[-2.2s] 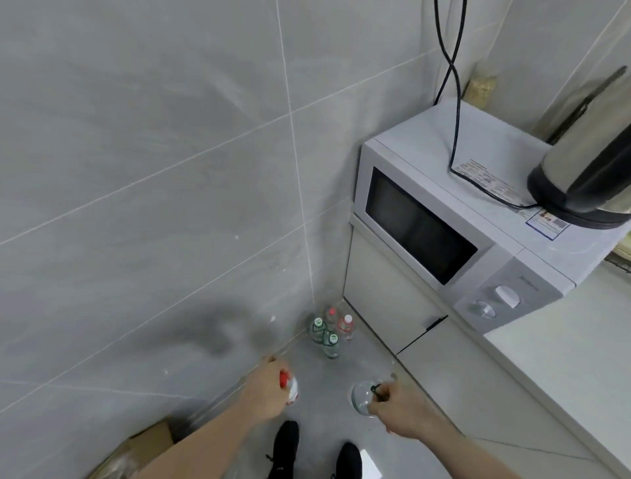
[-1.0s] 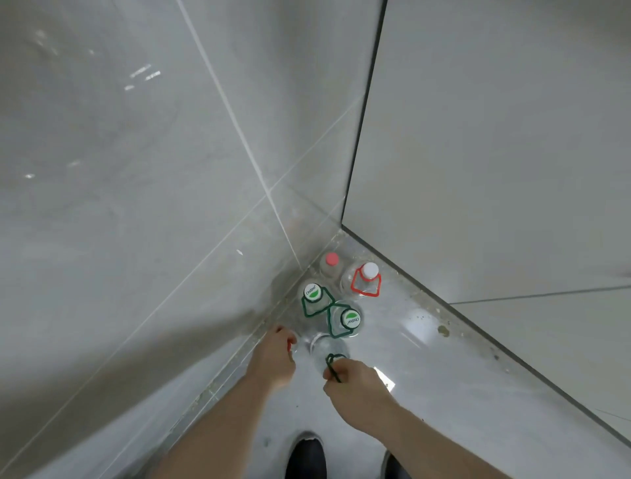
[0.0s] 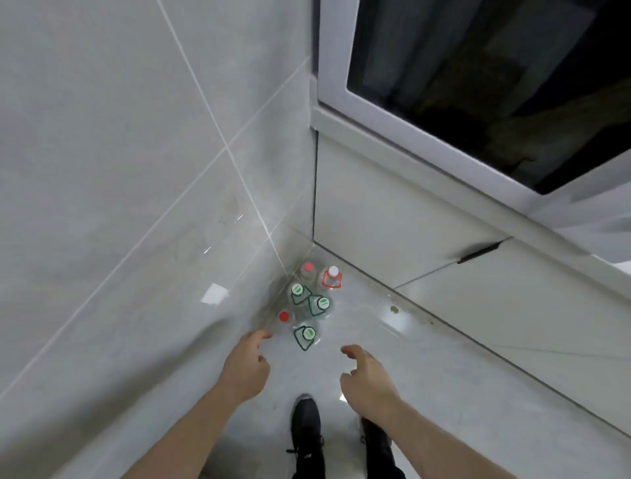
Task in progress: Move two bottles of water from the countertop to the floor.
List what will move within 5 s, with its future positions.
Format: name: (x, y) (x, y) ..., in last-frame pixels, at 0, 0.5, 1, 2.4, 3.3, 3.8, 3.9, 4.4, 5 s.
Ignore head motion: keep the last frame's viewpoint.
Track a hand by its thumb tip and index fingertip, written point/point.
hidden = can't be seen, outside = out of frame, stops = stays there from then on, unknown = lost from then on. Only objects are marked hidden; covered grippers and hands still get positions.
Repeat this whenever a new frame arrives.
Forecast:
left hand: (256, 361)/(270, 337) outside unknown
right hand: (350, 378)/(340, 348) outside unknown

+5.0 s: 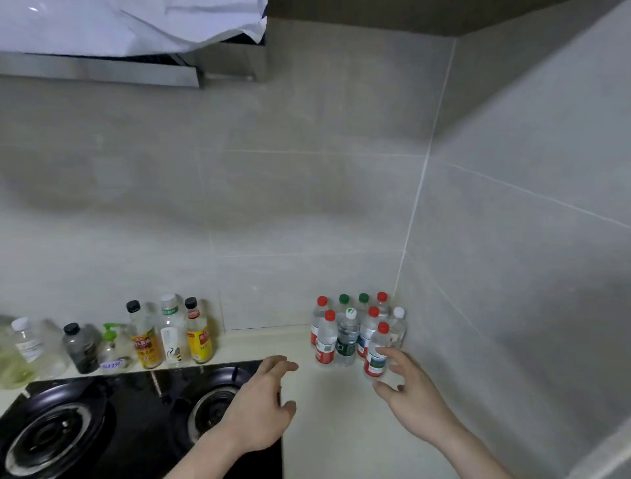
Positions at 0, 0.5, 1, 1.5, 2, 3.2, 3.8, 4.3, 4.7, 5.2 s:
red-capped water bottle with red label: (326, 339) (326, 339) (331, 333) (327, 345) (305, 429) hidden hidden hidden hidden hidden
red-capped water bottle with picture label: (378, 352) (378, 352) (374, 353) (378, 364) (377, 417) outside hidden hidden hidden hidden
left hand: (293, 405)/(301, 368) (326, 357)/(323, 326) (331, 339)/(336, 307) (326, 346)/(328, 334) (311, 404)/(314, 396) unknown
right hand: (376, 384)/(374, 354) (381, 352)/(383, 322) (369, 341)/(377, 314) (380, 354)/(377, 350) (380, 394)/(374, 389) unknown

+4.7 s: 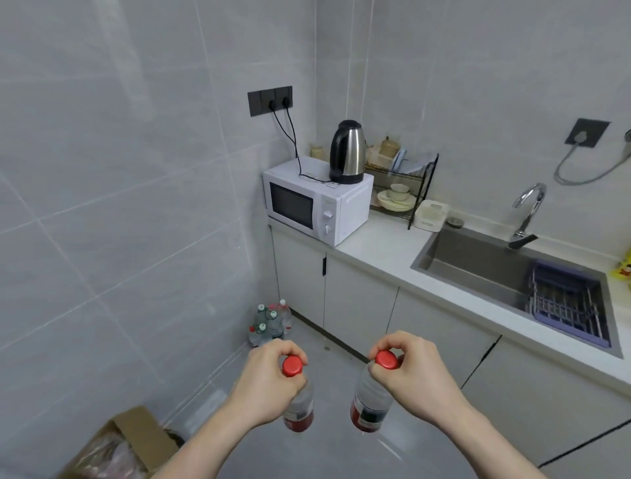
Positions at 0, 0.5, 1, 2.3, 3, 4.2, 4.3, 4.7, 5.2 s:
red-capped water bottle with red label: (298, 398) (269, 316) (231, 296) (238, 345) stops
red-capped water bottle with picture label: (374, 395) (326, 277) (263, 250) (254, 325) (251, 336) (238, 365) (239, 367) (245, 348) (252, 336)
left hand: (301, 379)/(306, 369) (267, 297)/(270, 291) (228, 279)/(231, 276) (237, 336)/(239, 337) (239, 342)/(244, 340) (224, 383)/(222, 368) (225, 382)/(223, 374) (242, 359)/(238, 359) (251, 345)/(249, 342)
right hand: (377, 369)/(372, 367) (329, 286)/(323, 286) (276, 267)/(272, 268) (259, 341)/(254, 340) (251, 352)/(247, 348) (261, 373)/(261, 365) (263, 373)/(263, 365) (269, 364)/(270, 359) (275, 350)/(277, 347)

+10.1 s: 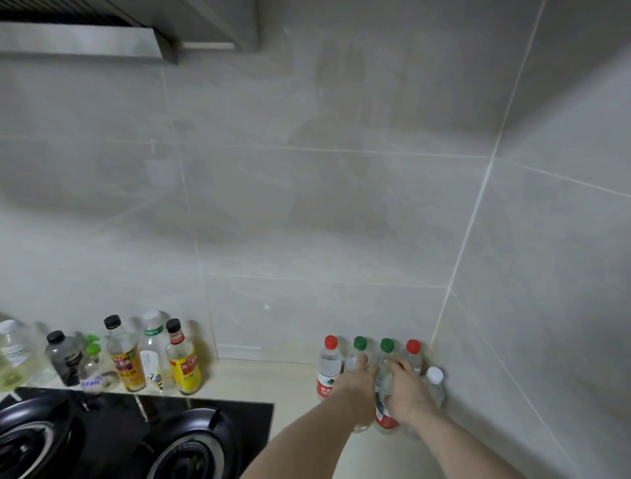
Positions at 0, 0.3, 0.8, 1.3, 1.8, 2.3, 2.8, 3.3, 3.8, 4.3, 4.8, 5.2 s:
green-label water bottle with white and green cap: (364, 410) (351, 419) outside outside hidden hidden hidden hidden hidden hidden hidden hidden
red-capped water bottle with red and blue label: (386, 405) (389, 416) outside outside outside hidden hidden hidden hidden hidden hidden hidden
left hand: (359, 409)/(370, 363) (336, 429)/(341, 420) outside outside unknown
right hand: (393, 394)/(386, 362) (402, 421)/(394, 426) outside outside unknown

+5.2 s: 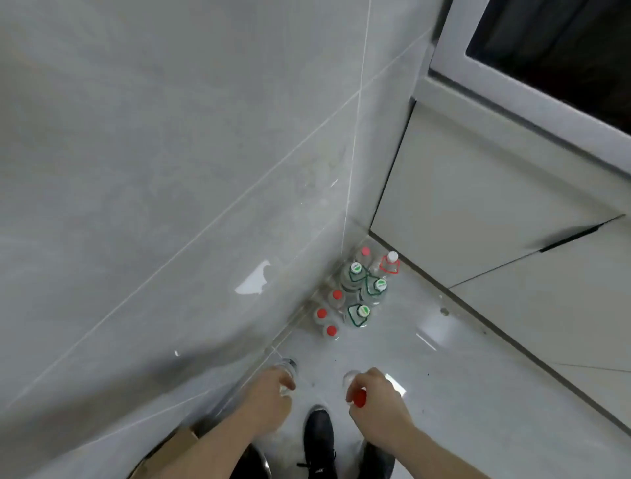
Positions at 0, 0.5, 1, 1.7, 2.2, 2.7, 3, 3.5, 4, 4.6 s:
green-label water bottle with white and green cap: (287, 373) (291, 354) (297, 337) (299, 333) (295, 340) (295, 340) hidden hidden hidden hidden
red-capped water bottle with red and blue label: (355, 388) (326, 365) (318, 344) (321, 342) (328, 345) hidden hidden hidden hidden hidden
left hand: (280, 400)/(292, 391) (293, 371)/(298, 363) (294, 354)/(300, 345) (293, 354)/(302, 344) (307, 376)/(314, 360) outside unknown
right hand: (365, 405)/(351, 404) (330, 385)/(320, 378) (318, 371)/(308, 366) (325, 368)/(312, 357) (366, 401)/(354, 375) outside unknown

